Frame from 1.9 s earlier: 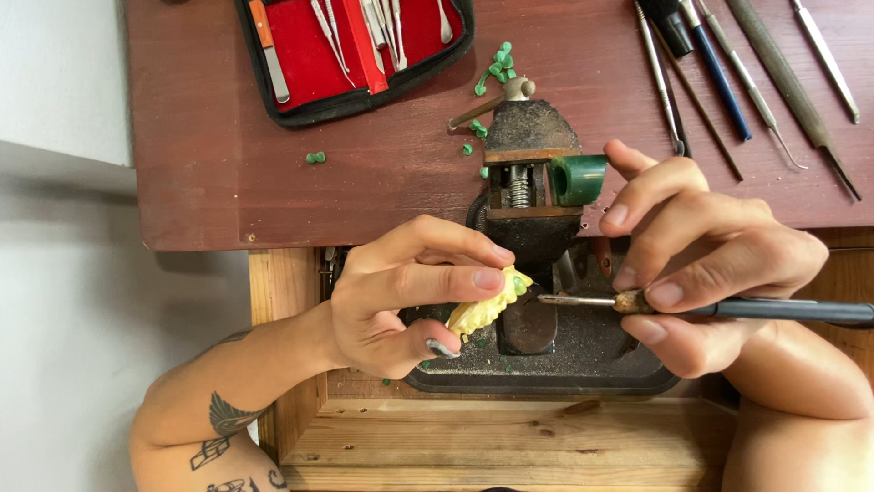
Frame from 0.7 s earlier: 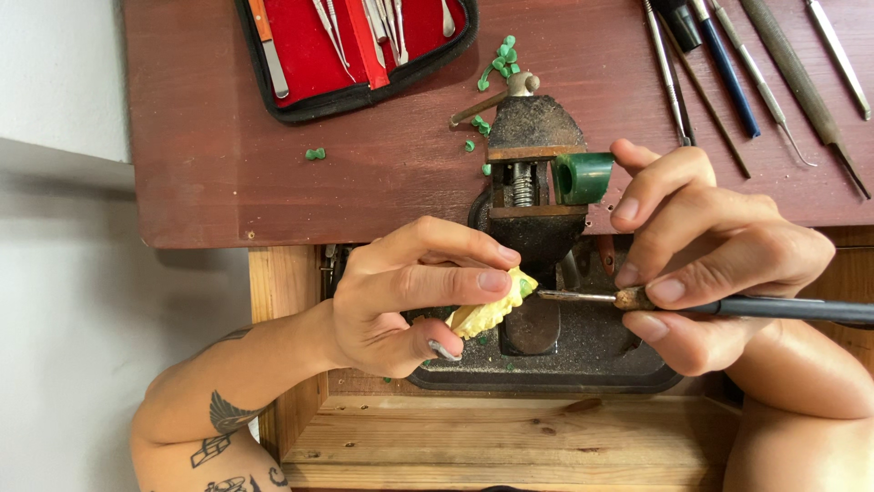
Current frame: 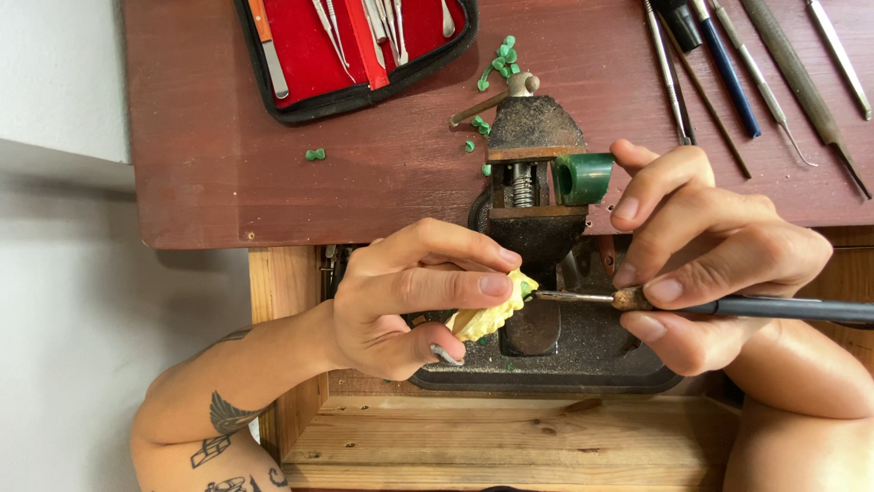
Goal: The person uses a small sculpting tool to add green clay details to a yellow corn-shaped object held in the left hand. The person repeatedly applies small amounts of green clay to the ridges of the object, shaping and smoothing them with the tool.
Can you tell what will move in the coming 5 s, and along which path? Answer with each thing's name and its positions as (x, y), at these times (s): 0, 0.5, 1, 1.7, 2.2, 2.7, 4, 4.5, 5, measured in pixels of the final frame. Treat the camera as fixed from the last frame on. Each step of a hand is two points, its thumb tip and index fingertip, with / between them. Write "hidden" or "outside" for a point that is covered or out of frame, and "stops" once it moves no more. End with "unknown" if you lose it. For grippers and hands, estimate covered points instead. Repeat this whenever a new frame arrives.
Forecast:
yellow dental model: (492, 312) (493, 312) (492, 317) (493, 320) (493, 320) (493, 320) (501, 324) (504, 325) (509, 318)
dark-handled sculpting pen: (716, 305) (716, 303) (718, 301) (717, 301) (718, 300) (720, 300) (791, 223) (786, 161) (782, 160)
left hand: (452, 344)/(497, 286) (452, 347)/(497, 288) (449, 345)/(500, 295) (454, 349)/(499, 299) (452, 350)/(501, 300) (452, 351)/(501, 301) (450, 375)/(500, 332) (517, 390)/(504, 360) (519, 364)/(483, 327)
right hand: (636, 316)/(666, 296) (636, 316)/(669, 292) (641, 310)/(668, 289) (640, 312)/(668, 290) (643, 311)/(668, 288) (643, 312)/(666, 292) (737, 237)/(764, 211) (724, 178)/(746, 142) (713, 174)/(741, 141)

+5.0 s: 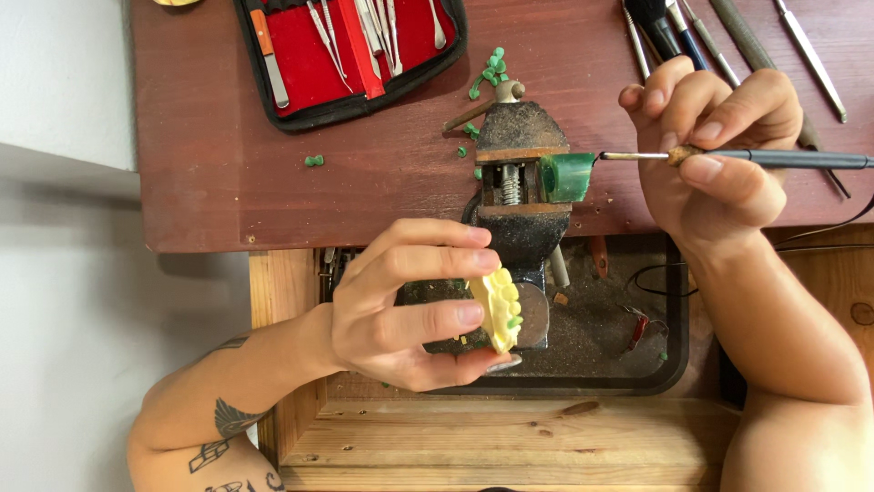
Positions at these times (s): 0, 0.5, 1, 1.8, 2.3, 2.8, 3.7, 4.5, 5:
yellow dental model: (497, 309) (501, 305) (500, 302) (501, 301) (501, 302) (499, 307) (483, 330) (486, 322) (485, 320)
dark-handled sculpting pen: (751, 159) (751, 158) (752, 157) (754, 157) (752, 155) (756, 231) (704, 317) (697, 309) (696, 306)
left hand: (508, 355)/(471, 315) (510, 340)/(491, 284) (504, 339)/(493, 291) (507, 342)/(491, 287) (508, 343)/(489, 285) (499, 331)/(487, 297) (462, 383)/(498, 290) (462, 377)/(501, 280) (462, 377)/(501, 272)
right hand: (689, 173)/(714, 142) (687, 172)/(711, 141) (687, 170)/(711, 139) (689, 172)/(711, 142) (688, 169)/(710, 140) (699, 255)/(716, 221) (636, 339)/(651, 319) (626, 332)/(647, 313) (622, 329)/(645, 311)

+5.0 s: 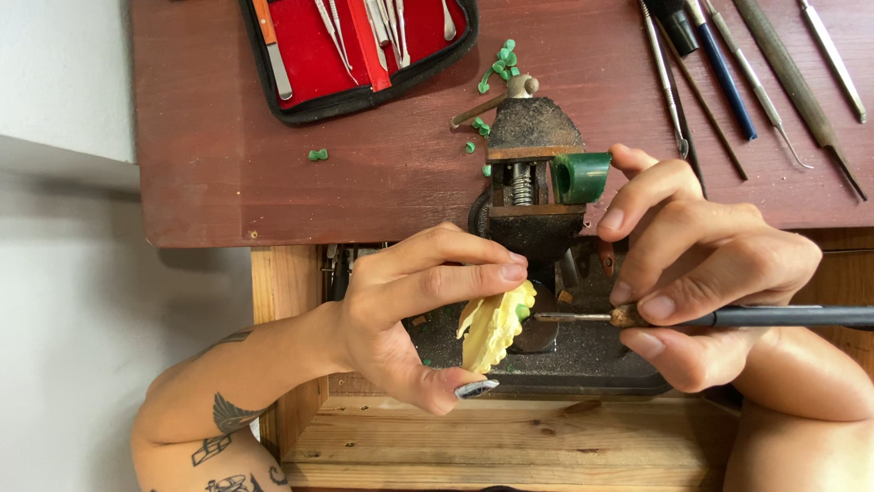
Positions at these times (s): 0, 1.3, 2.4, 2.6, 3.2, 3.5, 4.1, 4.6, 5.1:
dark-handled sculpting pen: (714, 316) (716, 312) (732, 303) (782, 219) (770, 155) stops
left hand: (470, 386)/(511, 277) (463, 385)/(509, 281) (461, 389)/(511, 281) (469, 388)/(506, 282) (502, 390)/(503, 293) (495, 390)/(503, 295) (502, 383)/(501, 297) stops
right hand: (635, 337)/(660, 320) (639, 332)/(661, 309) (657, 322)/(686, 301) (729, 238)/(757, 200) (713, 169)/(734, 139) (707, 166)/(731, 136) stops

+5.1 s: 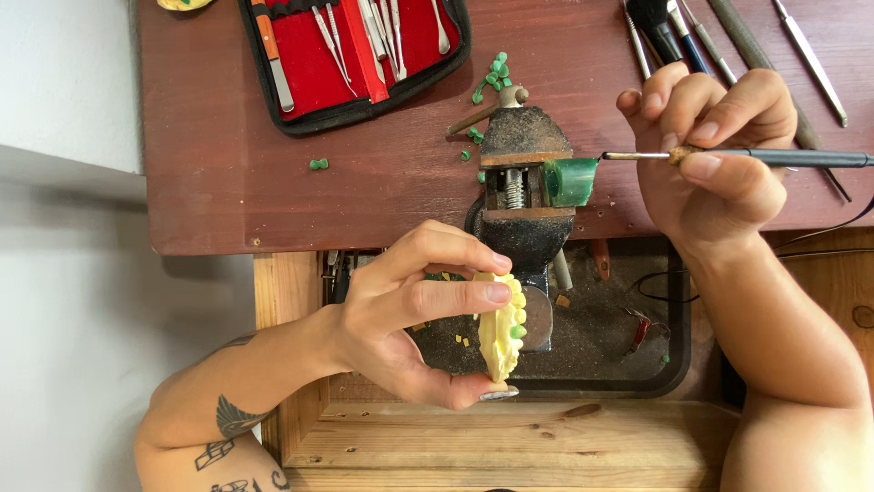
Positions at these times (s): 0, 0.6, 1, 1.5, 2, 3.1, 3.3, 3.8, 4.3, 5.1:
dark-handled sculpting pen: (752, 157) (752, 156) (752, 155) (759, 156) (712, 308) (696, 306) (694, 306) (697, 304) (700, 303) (689, 303)
left hand: (500, 378)/(499, 298) (502, 377)/(497, 296) (503, 377)/(497, 296) (493, 371)/(495, 294) (504, 360)/(491, 285) (511, 358)/(497, 285) (511, 356)/(497, 282) (510, 357)/(495, 283) (506, 356)/(495, 283) (460, 375)/(499, 277)
right hand: (690, 169)/(712, 143) (690, 167)/(712, 141) (689, 166)/(712, 138) (702, 165)/(721, 139) (643, 331)/(658, 309) (629, 328)/(647, 309) (628, 330)/(646, 307) (630, 326)/(648, 307) (632, 326)/(650, 307) (617, 326)/(636, 307)

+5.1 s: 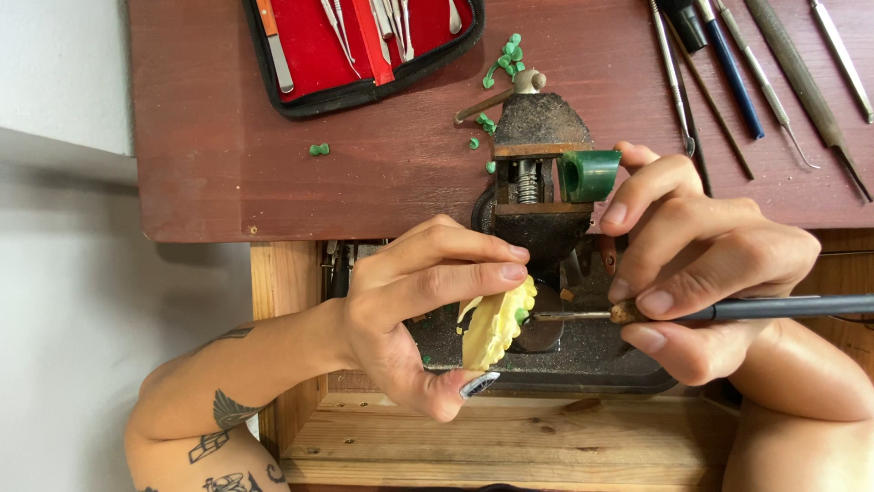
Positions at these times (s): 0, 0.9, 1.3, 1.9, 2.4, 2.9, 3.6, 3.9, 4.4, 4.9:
left hand: (469, 381)/(512, 278) (469, 378)/(512, 278) (471, 381)/(514, 278) (475, 382)/(514, 277) (472, 393)/(514, 277) (476, 385)/(514, 278) (475, 383)/(514, 278) (474, 389)/(516, 276) (471, 390)/(514, 277) (487, 373)/(513, 287)
right hand: (634, 331)/(656, 313) (647, 329)/(668, 310) (639, 334)/(662, 315) (638, 329)/(663, 312) (641, 330)/(668, 312) (641, 329)/(663, 311) (644, 332)/(666, 309) (640, 330)/(665, 309) (640, 330)/(665, 309) (652, 329)/(675, 306)

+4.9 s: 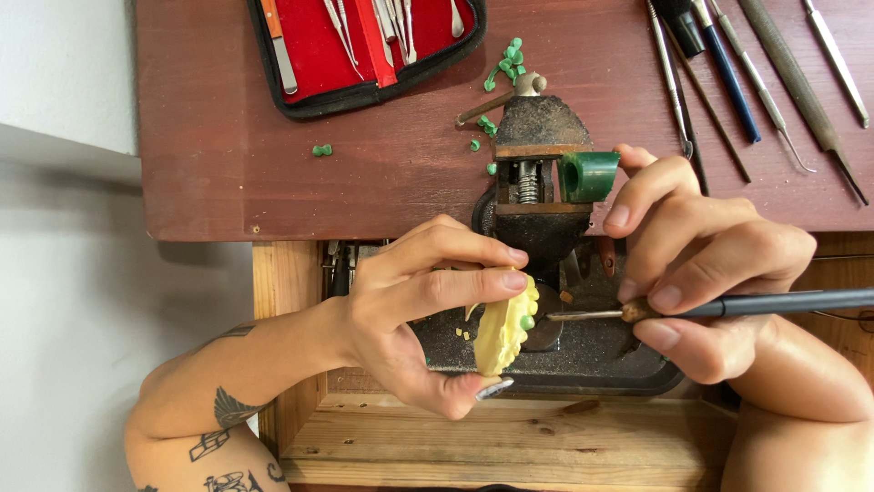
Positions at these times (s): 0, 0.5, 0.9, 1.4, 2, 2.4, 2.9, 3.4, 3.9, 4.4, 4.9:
yellow dental model: (504, 324) (508, 323) (508, 324) (502, 319) (507, 311) (510, 310) stops
dark-handled sculpting pen: (722, 306) (718, 310) (722, 311) (789, 215) (776, 161) stops
left hand: (487, 370)/(513, 285) (498, 370)/(512, 288) (496, 369)/(515, 286) (493, 369)/(503, 285) (518, 347)/(506, 294) (520, 350)/(509, 296) stops
right hand: (649, 328)/(672, 305) (642, 332)/(662, 313) (645, 335)/(666, 315) (742, 236)/(769, 198) (712, 173)/(739, 142) stops

